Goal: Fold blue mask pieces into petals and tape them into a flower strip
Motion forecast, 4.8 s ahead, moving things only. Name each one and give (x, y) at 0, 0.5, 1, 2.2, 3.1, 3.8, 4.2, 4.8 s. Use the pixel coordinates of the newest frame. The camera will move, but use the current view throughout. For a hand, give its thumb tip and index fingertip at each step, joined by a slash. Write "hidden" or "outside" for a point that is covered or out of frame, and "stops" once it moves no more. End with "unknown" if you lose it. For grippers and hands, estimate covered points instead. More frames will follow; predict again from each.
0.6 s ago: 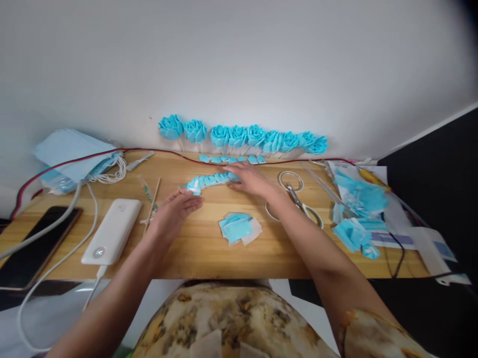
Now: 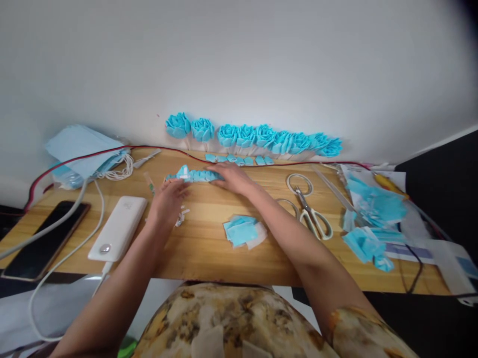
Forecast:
folded blue mask petal: (183, 173) (212, 220) (211, 222) (247, 189) stops
left hand: (183, 180)/(179, 183) (209, 223)/(205, 227) (207, 226)/(203, 230) (242, 194)/(237, 197) (244, 192)/(246, 195) (242, 194)/(245, 196) stops
right hand: (215, 181)/(207, 169) (219, 179)/(205, 177) (216, 175)/(205, 177) (255, 191)/(254, 195) (256, 193)/(253, 198) (252, 194)/(249, 199) stops

